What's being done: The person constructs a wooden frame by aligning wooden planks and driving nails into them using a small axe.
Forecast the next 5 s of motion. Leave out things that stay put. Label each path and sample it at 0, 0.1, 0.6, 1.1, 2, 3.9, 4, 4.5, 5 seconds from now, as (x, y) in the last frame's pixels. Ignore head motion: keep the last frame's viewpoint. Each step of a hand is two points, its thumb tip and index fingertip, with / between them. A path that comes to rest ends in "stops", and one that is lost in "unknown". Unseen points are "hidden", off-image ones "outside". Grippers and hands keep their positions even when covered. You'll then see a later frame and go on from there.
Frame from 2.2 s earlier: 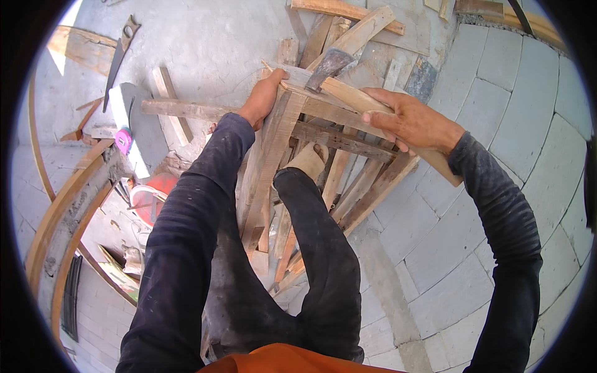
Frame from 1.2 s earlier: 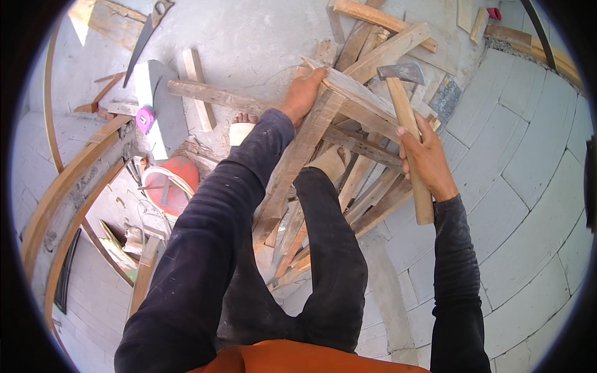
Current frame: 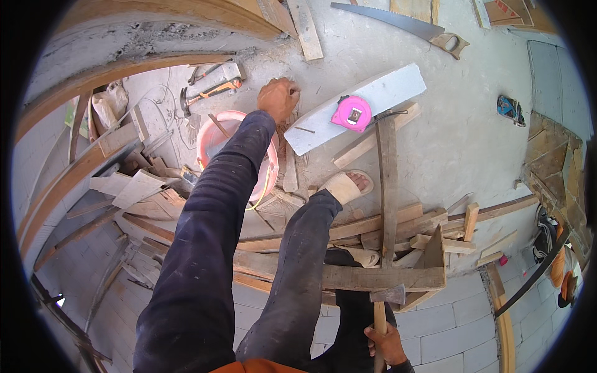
small axe with wooden handle: (380, 322) (376, 319) (350, 312) (348, 311) (367, 331) (446, 310) (448, 310) (459, 311) (444, 313)
metal nail: hidden hidden hidden hidden (358, 265) (442, 262) (442, 264) hidden hidden
left hand: (294, 95)/(293, 92) (300, 91)/(298, 89) (307, 89)/(302, 84) (304, 85)/(298, 81) (365, 271)/(374, 258) (442, 269)/(436, 262) (441, 269)/(436, 262) (420, 275)/(423, 244) (418, 274)/(423, 245)
right hand: (366, 330)/(369, 332) (363, 330)/(366, 331) (340, 318)/(340, 322) (336, 318)/(336, 322) (359, 331)/(354, 327) (441, 319)/(452, 304) (442, 318)/(453, 303) (447, 322)/(458, 309) (442, 317)/(458, 306)

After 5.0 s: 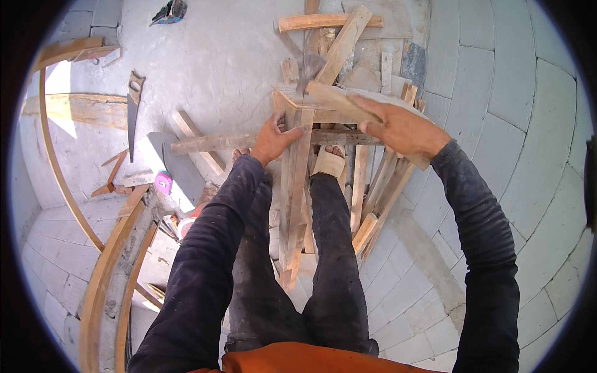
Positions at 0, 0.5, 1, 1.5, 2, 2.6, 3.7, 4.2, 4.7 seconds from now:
small axe with wooden handle: (353, 107) (346, 99) (377, 65) (355, 106) (402, 173) (329, 231) (325, 198) (319, 198) (346, 224)
metal nail: hidden hidden hidden hidden hidden hidden hidden (220, 232) (206, 209)
left hand: (301, 131)/(283, 112) (299, 130)/(279, 113) (300, 128)/(282, 111) (302, 128)/(282, 109) (232, 230)/(225, 220) (250, 267)/(250, 264) (229, 211)/(228, 212) (219, 225)/(221, 223) (210, 211)/(215, 210)
right hand: (361, 110)/(352, 76) (356, 104)/(346, 73) (364, 73)/(356, 44) (362, 116)/(354, 88) (392, 193)/(397, 183) (331, 248)/(346, 236) (325, 229)/(342, 221) (324, 226)/(339, 218) (337, 242)/(351, 227)

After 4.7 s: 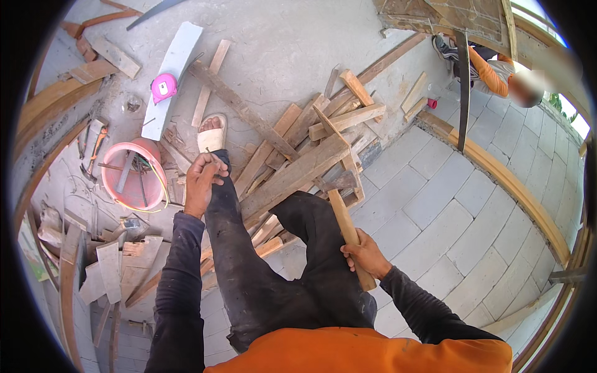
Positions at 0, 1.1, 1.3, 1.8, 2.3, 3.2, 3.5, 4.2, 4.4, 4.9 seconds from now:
small axe with wooden handle: (349, 233) (383, 136) (370, 130) (371, 146) (367, 130) (377, 131) (394, 135) (407, 80) (367, 158) (369, 160)
metal nail: (210, 156) (328, 134) (327, 134) (326, 133) (328, 135) (329, 137) hidden hidden hidden hidden
left hand: (216, 163)/(219, 164) (331, 138)/(330, 138) (330, 139)/(329, 138) (333, 138)/(332, 137) (335, 139)/(331, 135) (334, 144)/(323, 131) (312, 177)/(294, 146) (315, 178)/(300, 152) stops
right hand: (342, 242)/(343, 237) (403, 166)/(399, 139) (397, 161)/(388, 133) (395, 164)/(382, 138) (396, 158)/(386, 128) (402, 166)/(400, 136) (410, 172)/(412, 143) (392, 122)/(399, 75) (388, 170)/(380, 138) (391, 171)/(384, 138)

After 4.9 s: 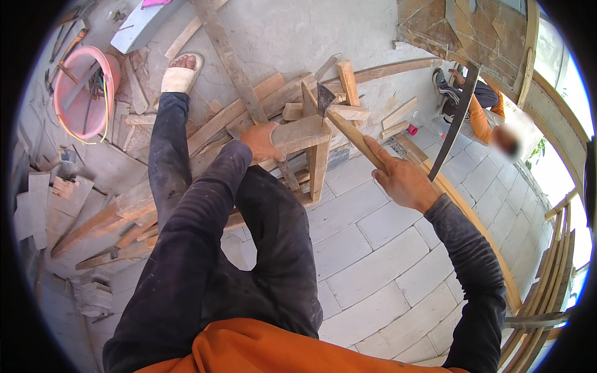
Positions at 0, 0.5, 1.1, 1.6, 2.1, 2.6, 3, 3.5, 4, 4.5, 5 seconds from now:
small axe with wooden handle: (357, 141) (365, 117) (354, 145) (356, 151) (352, 153) (349, 155) (536, 85) (550, 82) (539, 30) (470, 3) (298, 102)
left hand: (279, 159)/(271, 126) (279, 159)/(272, 126) (281, 161)/(273, 128) (280, 163)/(273, 130) (280, 163)/(273, 130) (280, 162)/(274, 131) (278, 161)/(272, 129) (278, 162)/(272, 130) (276, 162)/(272, 130) (275, 162)/(272, 132) (243, 156)/(237, 120)
right hand: (381, 161)/(382, 120) (390, 160)/(397, 121) (373, 167)/(372, 127) (377, 171)/(383, 140) (373, 171)/(380, 141) (373, 177)/(382, 153) (444, 106)/(460, 82) (434, 102)/(449, 86) (445, 57)/(453, 43) (413, 67)/(428, 56) (316, 161)/(327, 129)

